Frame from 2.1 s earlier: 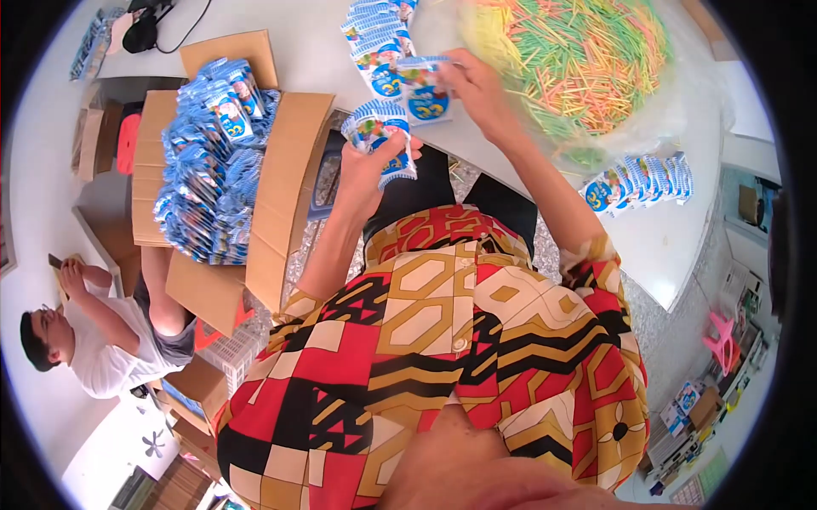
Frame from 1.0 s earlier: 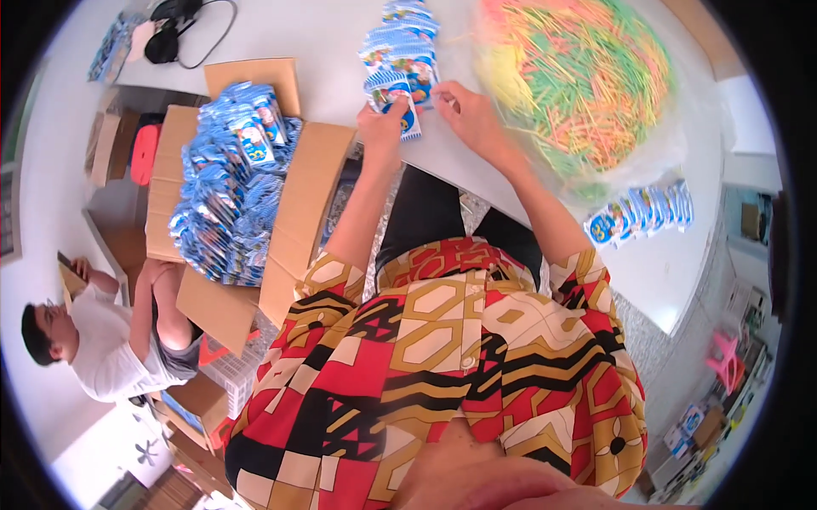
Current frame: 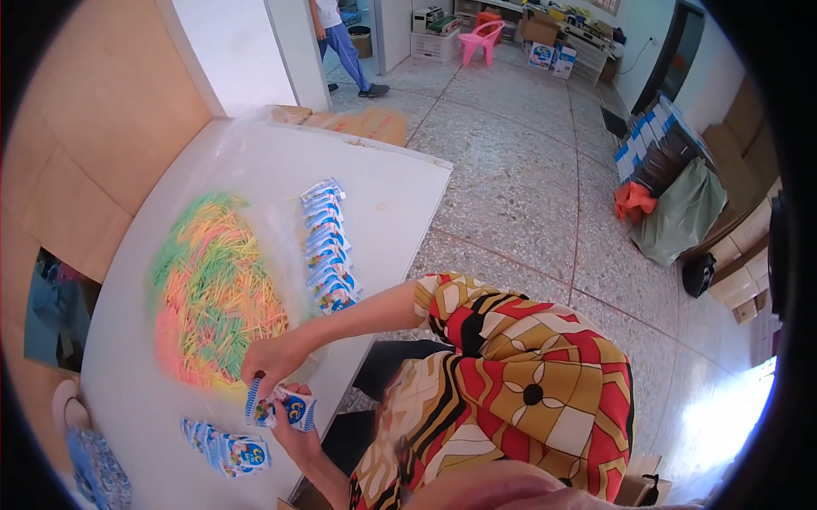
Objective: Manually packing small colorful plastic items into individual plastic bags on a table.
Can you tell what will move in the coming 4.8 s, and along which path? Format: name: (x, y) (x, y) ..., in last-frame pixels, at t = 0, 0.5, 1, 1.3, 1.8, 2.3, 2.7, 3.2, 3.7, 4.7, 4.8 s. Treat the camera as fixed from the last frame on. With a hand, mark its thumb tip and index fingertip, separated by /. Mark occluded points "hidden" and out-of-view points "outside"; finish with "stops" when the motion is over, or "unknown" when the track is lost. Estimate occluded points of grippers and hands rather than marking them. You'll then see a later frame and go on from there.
stack of blue-and-white printed bags: (274, 405) (270, 405) (271, 402) (267, 403) (266, 418) (267, 435) (279, 445) (284, 440) (287, 438) (295, 430) (289, 425)
blue-and-white printed bag: hidden hidden (300, 396) (296, 389) (302, 403) (295, 406) (302, 415) (299, 412) (307, 419) (312, 412) (309, 410)
left hand: (272, 399)/(271, 385) (274, 394)/(261, 387) (286, 393)/(268, 383) (283, 388)/(260, 382) (296, 407)/(265, 394) (292, 416)/(265, 407) (302, 424)/(278, 415) (306, 415)/(281, 413) (311, 416)/(290, 417) (311, 410)/(296, 407) (305, 408)/(290, 405)
right hand: (265, 399)/(262, 387) (269, 401)/(271, 383) (284, 391)/(278, 381) (278, 384)/(277, 367) (285, 410)/(281, 396) (272, 403)/(272, 396) (277, 408)/(275, 405) (278, 400)/(257, 395) (297, 414)/(279, 423) (310, 402)/(299, 408) (305, 403)/(296, 408)

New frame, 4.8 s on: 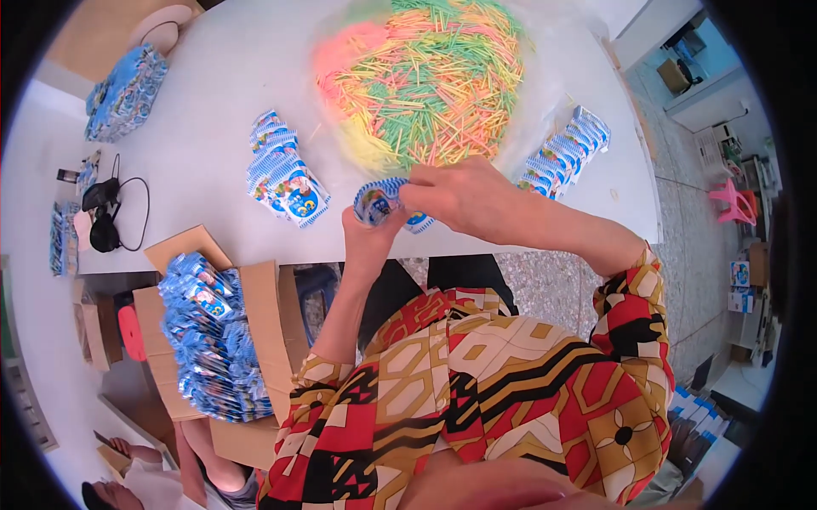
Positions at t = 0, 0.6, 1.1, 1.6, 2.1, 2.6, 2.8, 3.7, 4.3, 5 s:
stack of blue-and-white printed bags: (375, 203) (354, 184) (335, 175) (344, 173) (340, 167) (357, 174) (364, 175) (375, 168) (385, 172) (376, 169)
blue-and-white printed bag: (415, 214) (406, 182) (383, 169) (390, 168) (393, 164) (412, 172) (414, 173) (423, 175) stops
bunch of pink and yellow straws: hidden hidden hidden hidden (451, 48) (446, 81) (443, 100) (468, 140) (451, 120) (450, 118)
left hand: (409, 208)/(399, 192) (398, 187)/(383, 164) (373, 174)/(360, 163) (380, 173)/(368, 162) (380, 169)/(368, 156) (402, 180)/(387, 163) (410, 181)/(395, 164) (424, 180)/(411, 154) (417, 182)/(409, 168) (424, 180)/(410, 156)
right hand: (427, 206)/(417, 201) (424, 85)/(421, 83) (426, 16)/(426, 14) (414, 24)/(412, 24) (443, 56)/(449, 62) (438, 88)/(438, 88) (448, 126)/(445, 117) (442, 141)/(437, 130) (446, 142)/(456, 138) (452, 142)/(454, 134)

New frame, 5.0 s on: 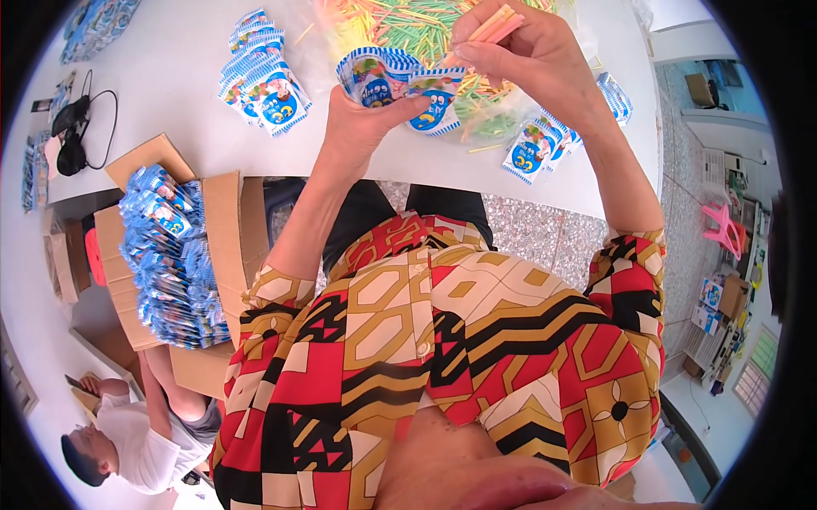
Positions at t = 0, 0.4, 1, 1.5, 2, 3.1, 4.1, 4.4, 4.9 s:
stack of blue-and-white printed bags: (373, 80) (376, 85) (392, 102) (386, 94) (367, 89) (270, 168) (321, 112) (333, 117) (338, 112)
blue-and-white printed bag: (434, 101) (439, 104) (443, 117) (444, 113) (434, 101) (284, 102) (276, 117) stops
bunch of pink and yellow straws: (485, 36) (501, 43) (490, 48) (469, 56) hidden hidden hidden hidden hidden
left hand: (430, 102)/(416, 72) (433, 109)/(424, 79) (434, 119)/(424, 102) (438, 113)/(427, 89) (424, 106)/(411, 77) (286, 154)/(291, 147) (369, 121)/(352, 95) (379, 131)/(366, 102) (392, 124)/(373, 92)
right hand: (481, 64)/(485, 56) (494, 69)/(491, 58) (474, 66)/(478, 58) (467, 67)/(460, 52) (478, 40)/(444, 29) (286, 74)/(288, 68) (369, 99)/(375, 98) (386, 103)/(383, 91) (429, 82)/(418, 57)

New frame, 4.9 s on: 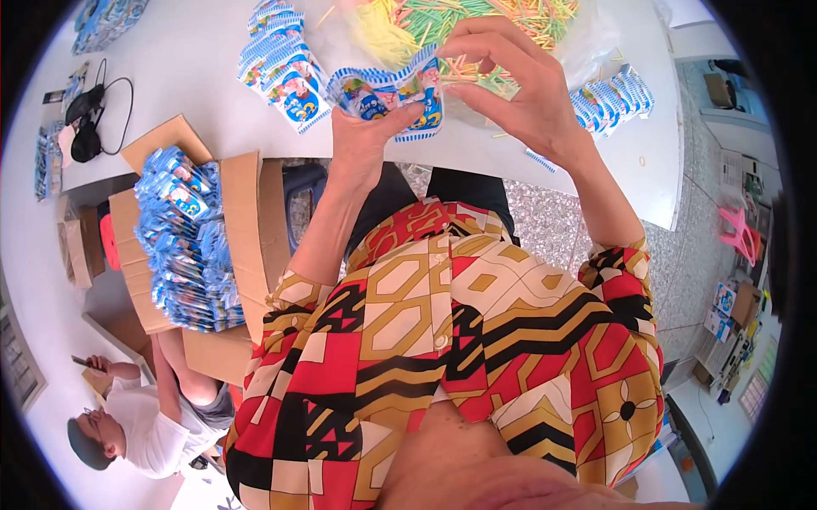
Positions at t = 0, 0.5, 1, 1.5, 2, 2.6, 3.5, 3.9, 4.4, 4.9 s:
stack of blue-and-white printed bags: (364, 97) (358, 90) (358, 84) (367, 73) (371, 75) (384, 69) (384, 78) (397, 83) (400, 87) (395, 81)
blue-and-white printed bag: (419, 97) (409, 85) (410, 76) (413, 69) (424, 72) (443, 69) (446, 79) (461, 84) (474, 87) (465, 102)
bunch of mostly green straws: hidden hidden hidden hidden hidden outside (506, 16) (511, 32) (510, 37) (510, 52)
left hand: (420, 111)/(400, 78) (410, 102)/(390, 79) (410, 96)/(387, 71) (418, 87)/(404, 64) (423, 90)/(410, 62) (441, 87)/(427, 64) (442, 92)/(424, 74) (435, 98)/(428, 82) (444, 108)/(435, 85) (451, 109)/(439, 74)
right hand: (461, 69)/(450, 44) (485, 6)/outside outside outside outside outside (504, 10)/(496, 11) (501, 35)/(494, 35) (509, 39)/(495, 33) (514, 79)/(497, 60)

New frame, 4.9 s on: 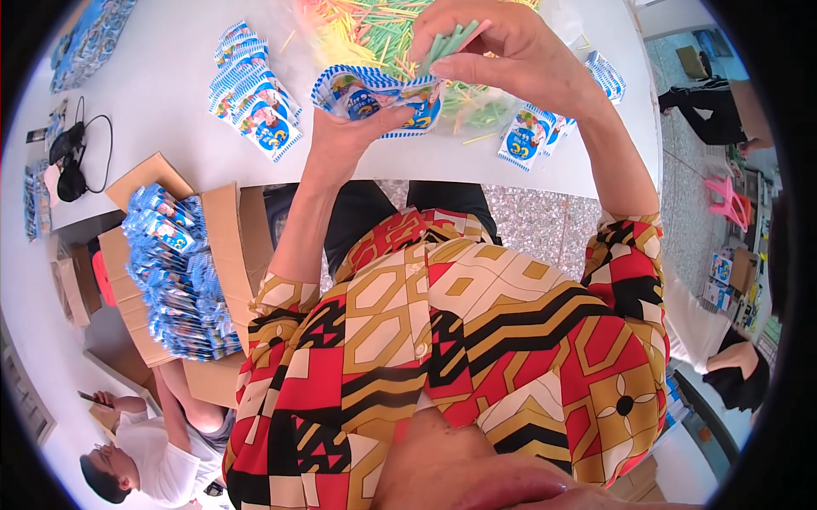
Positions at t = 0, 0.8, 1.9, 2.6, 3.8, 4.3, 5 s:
stack of blue-and-white printed bags: (351, 96) (346, 83) (264, 172) (262, 135) (302, 118) (315, 107) (343, 98)
blue-and-white printed bag: (416, 106) (413, 86) (278, 124) (280, 104) (258, 119) stops
blue-and-white printed bag: hidden hidden hidden hidden (356, 114) (371, 106) (387, 112)
left hand: (408, 114)/(394, 81) (398, 94)/(381, 64) (273, 162)/(271, 158) (267, 123)/(270, 117) (345, 121)/(327, 101) (369, 113)/(349, 94) (388, 108)/(368, 93)
right hand: (455, 76)/(434, 60) (432, 47)/(401, 46) (276, 99)/(275, 97) (298, 122)/(283, 107) (350, 89)/(358, 92) (387, 94)/(375, 66) (400, 94)/(395, 88)

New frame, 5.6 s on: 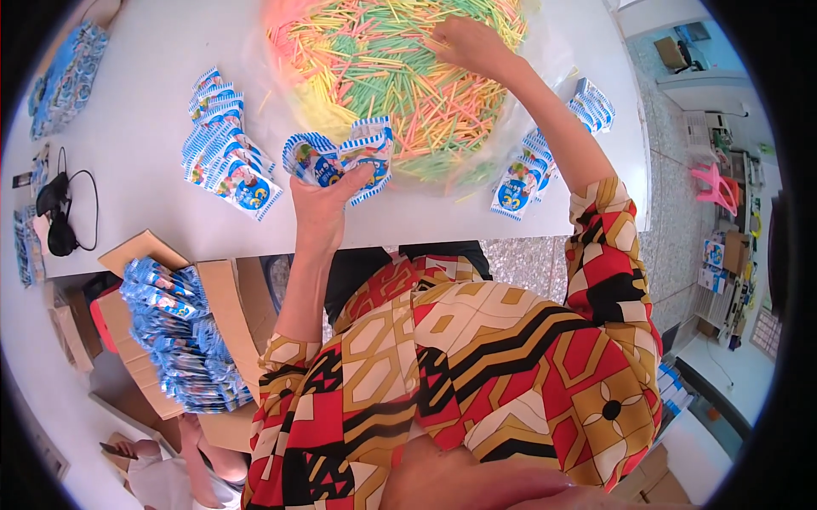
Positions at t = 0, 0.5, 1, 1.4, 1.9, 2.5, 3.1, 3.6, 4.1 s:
stack of blue-and-white printed bags: (315, 161) (311, 164) (299, 168) (298, 156) (300, 151) (312, 156) (317, 158) (329, 161) (331, 157)
blue-and-white printed bag: (369, 159) (365, 162) (354, 163) (353, 153) (351, 145) (370, 155) (368, 169) (386, 170) (389, 163)
bunch of green and pink straws: hidden hidden hidden hidden hidden (392, 64) (433, 141) (409, 117) (369, 140)
left hand: (368, 169)/(343, 147) (366, 172)/(340, 149) (354, 174)/(333, 145) (355, 162)/(338, 139) (346, 164)/(324, 155) (367, 163)/(350, 139) (375, 172)/(357, 141) (387, 177)/(369, 154) (389, 171)/(371, 138)
right hand: (428, 45)/(443, 39) (435, 38)/(440, 35) (372, 39)/(379, 37) (385, 41)/(380, 35) (419, 27)/(439, 28) (379, 89)/(369, 74) (393, 138)/(379, 127) (402, 140)/(389, 129) (406, 126)/(376, 120)

